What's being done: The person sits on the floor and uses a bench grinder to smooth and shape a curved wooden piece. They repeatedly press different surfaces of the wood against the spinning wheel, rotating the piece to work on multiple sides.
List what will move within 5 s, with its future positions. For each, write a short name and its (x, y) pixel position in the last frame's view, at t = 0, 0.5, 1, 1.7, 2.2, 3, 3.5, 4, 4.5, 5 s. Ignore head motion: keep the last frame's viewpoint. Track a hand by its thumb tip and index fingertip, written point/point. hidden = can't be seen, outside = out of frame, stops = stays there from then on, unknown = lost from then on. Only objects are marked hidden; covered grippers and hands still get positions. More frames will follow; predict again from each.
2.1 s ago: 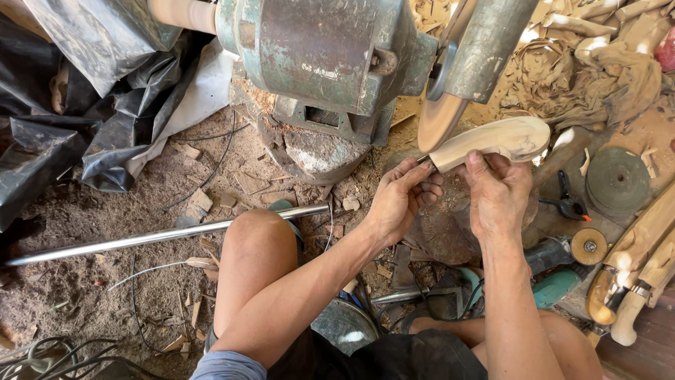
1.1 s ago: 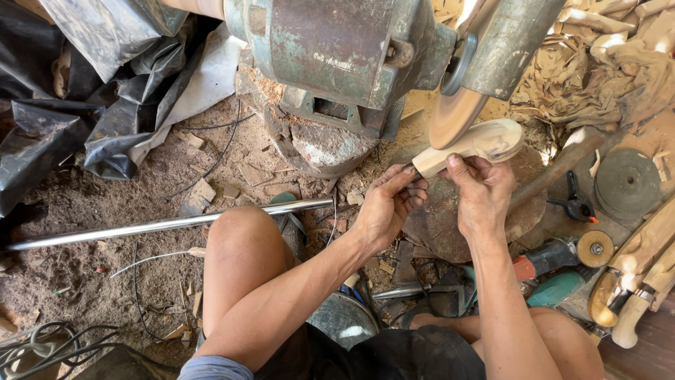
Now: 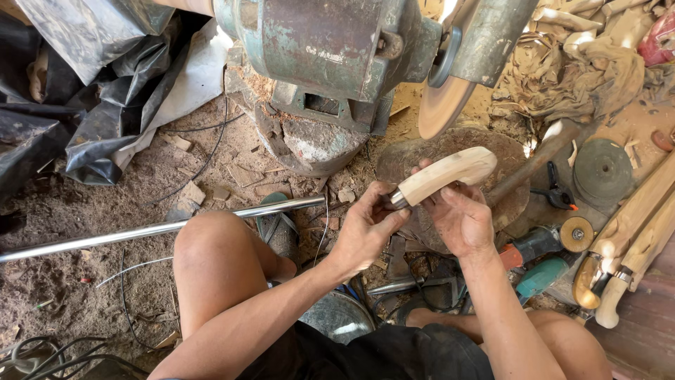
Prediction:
curved wooden handle with metal ferrule: (445, 172) (475, 147) (491, 127) (423, 152) (438, 159) (467, 141) (412, 155) (443, 161) (483, 135) (453, 145)
left hand: (407, 216)/(402, 203) (419, 172)/(425, 169) (425, 153)/(432, 157) (375, 180)/(382, 177) (391, 181)/(395, 169) (410, 163)/(417, 159) (366, 184)/(374, 176) (397, 191)/(395, 171) (429, 160)/(435, 151) (404, 170)/(411, 164)
right hand: (447, 189)/(439, 162) (464, 165)/(462, 153) (476, 141)/(478, 130) (412, 168)/(412, 159) (433, 173)/(441, 152) (453, 153)/(453, 145) (403, 174)/(402, 162) (439, 179)/(440, 152) (472, 150)/(479, 135) (445, 156)/(445, 148)

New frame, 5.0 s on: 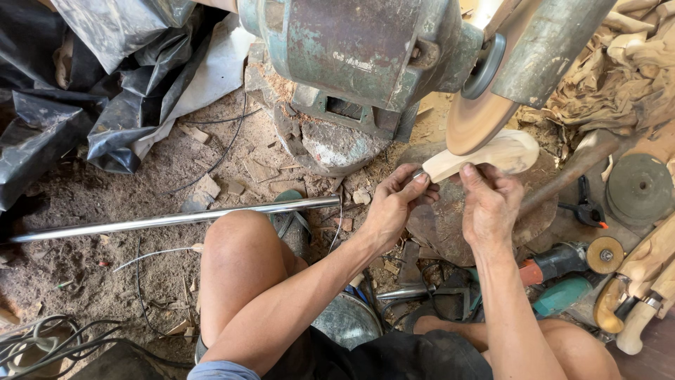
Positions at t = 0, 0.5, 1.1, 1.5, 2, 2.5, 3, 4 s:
curved wooden handle with metal ferrule: (479, 155) (438, 164) (438, 191) (480, 180) (509, 160) (517, 152) (516, 148) (477, 157)
left hand: (424, 178)/(432, 172) (390, 192)/(397, 183) (395, 222)/(392, 207) (420, 197)/(426, 190) (449, 178)/(451, 176) (452, 167)/(455, 174) (451, 164)/(454, 172) (418, 170)/(423, 176)
right hand: (469, 166)/(470, 158) (431, 183)/(433, 169) (432, 207)/(429, 178) (474, 195)/(487, 171) (502, 172)/(523, 149) (510, 160)/(536, 135) (509, 157)/(533, 133) (470, 163)/(487, 141)

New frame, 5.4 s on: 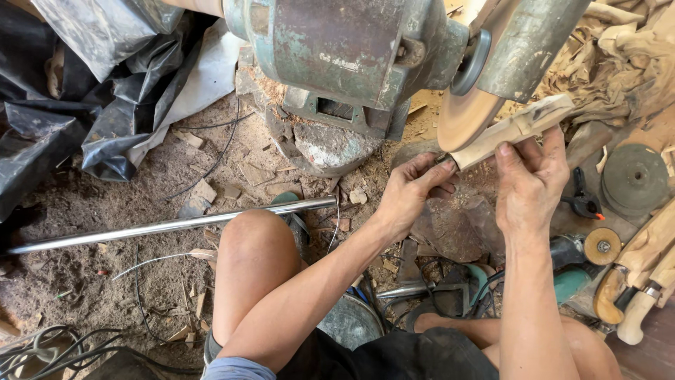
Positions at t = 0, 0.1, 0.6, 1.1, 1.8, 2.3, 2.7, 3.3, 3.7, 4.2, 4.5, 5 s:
curved wooden handle with metal ferrule: (508, 130) (508, 130) (495, 134) (472, 145) (440, 169) (486, 159) (513, 141) (489, 143) (441, 155) (446, 169) (479, 162) (514, 142)
left hand: (448, 164)/(454, 168) (448, 164)/(453, 167) (437, 168)/(443, 163) (421, 176)/(427, 176) (392, 203)/(390, 189) (431, 190)/(421, 167) (452, 169)/(444, 155) (430, 174)/(429, 163) (392, 186)/(394, 179) (401, 201)/(396, 188) (429, 189)/(422, 172) (453, 164)/(454, 170)
right hand: (501, 147)/(532, 112) (501, 145)/(533, 107) (485, 145)/(512, 113) (467, 156)/(489, 122) (438, 184)/(442, 155) (481, 176)/(495, 141) (501, 158)/(529, 124) (477, 160)/(501, 125) (437, 169)/(446, 144) (444, 187)/(454, 152) (476, 177)/(504, 143) (508, 154)/(539, 123)

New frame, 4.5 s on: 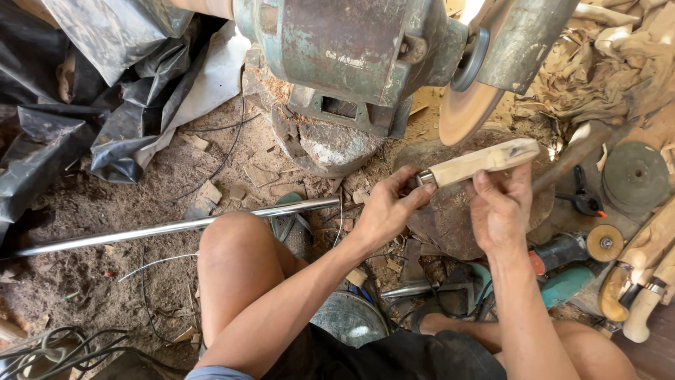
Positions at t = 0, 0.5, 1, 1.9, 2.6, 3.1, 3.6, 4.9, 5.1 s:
curved wooden handle with metal ferrule: (481, 160) (515, 140) (512, 137) (496, 139) (466, 155) (500, 144) (507, 130) (445, 151) (440, 160)
left hand: (431, 188)/(425, 171) (455, 163)/(456, 169) (453, 158)/(455, 166) (438, 160)/(439, 171) (418, 181)/(412, 160) (443, 170)/(444, 167) (445, 161)/(451, 163) (398, 169)/(402, 168) (394, 175)/(394, 170)
right hand: (479, 175)/(506, 141) (509, 152)/(541, 121) (505, 148)/(541, 118) (489, 149)/(516, 130) (469, 169)/(484, 142) (498, 162)/(533, 123) (500, 145)/(534, 108) (442, 162)/(464, 133) (439, 175)/(461, 145)

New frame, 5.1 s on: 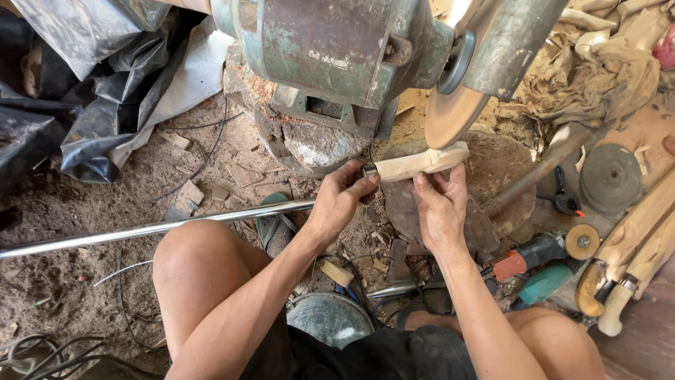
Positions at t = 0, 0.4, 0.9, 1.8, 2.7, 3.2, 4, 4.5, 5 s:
curved wooden handle with metal ferrule: (420, 163) (451, 164) (489, 142) (456, 148) (446, 172) (474, 170) (494, 142) (487, 140) (462, 147)
left hand: (375, 178)/(376, 173) (401, 191)/(394, 175) (434, 163)/(430, 151) (405, 170)/(407, 164) (398, 208)/(392, 191) (423, 190)/(422, 177) (434, 161)/(436, 165) (428, 160)/(429, 166) (405, 164)/(409, 170)
right hand: (419, 178)/(440, 147) (449, 180)/(464, 149) (485, 153)/(525, 122) (453, 156)/(482, 129) (446, 188)/(451, 162) (477, 183)/(502, 151) (492, 152)/(526, 117) (483, 153)/(519, 119) (459, 157)/(490, 125)

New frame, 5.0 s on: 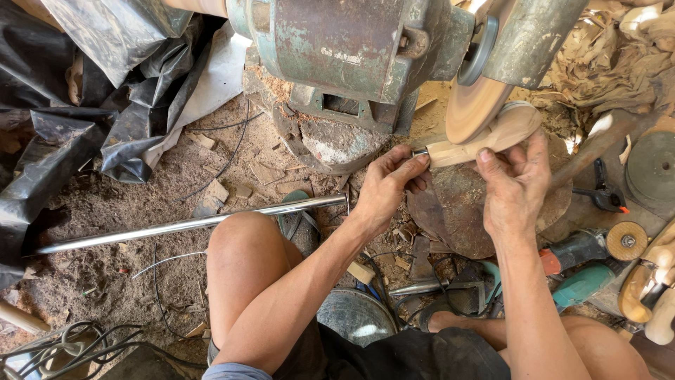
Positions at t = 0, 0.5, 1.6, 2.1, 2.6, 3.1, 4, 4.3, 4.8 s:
curved wooden handle with metal ferrule: (485, 140) (455, 150) (475, 172) (468, 153) (452, 146) (435, 156) (459, 146) (450, 150) (451, 169)
left hand: (424, 159)/(428, 165) (400, 158)/(402, 164) (422, 220)/(419, 207) (430, 175)/(414, 145) (413, 166)/(402, 145) (405, 194)/(400, 183) (431, 184)/(416, 174) (422, 185)/(405, 177) (415, 231)/(425, 214)
right hand: (481, 150)/(516, 115) (456, 159)/(487, 128) (475, 187)/(498, 144) (481, 161)/(507, 125) (462, 155)/(487, 122) (445, 171)/(461, 137) (473, 148)/(493, 110) (463, 152)/(483, 117) (465, 179)/(476, 142)

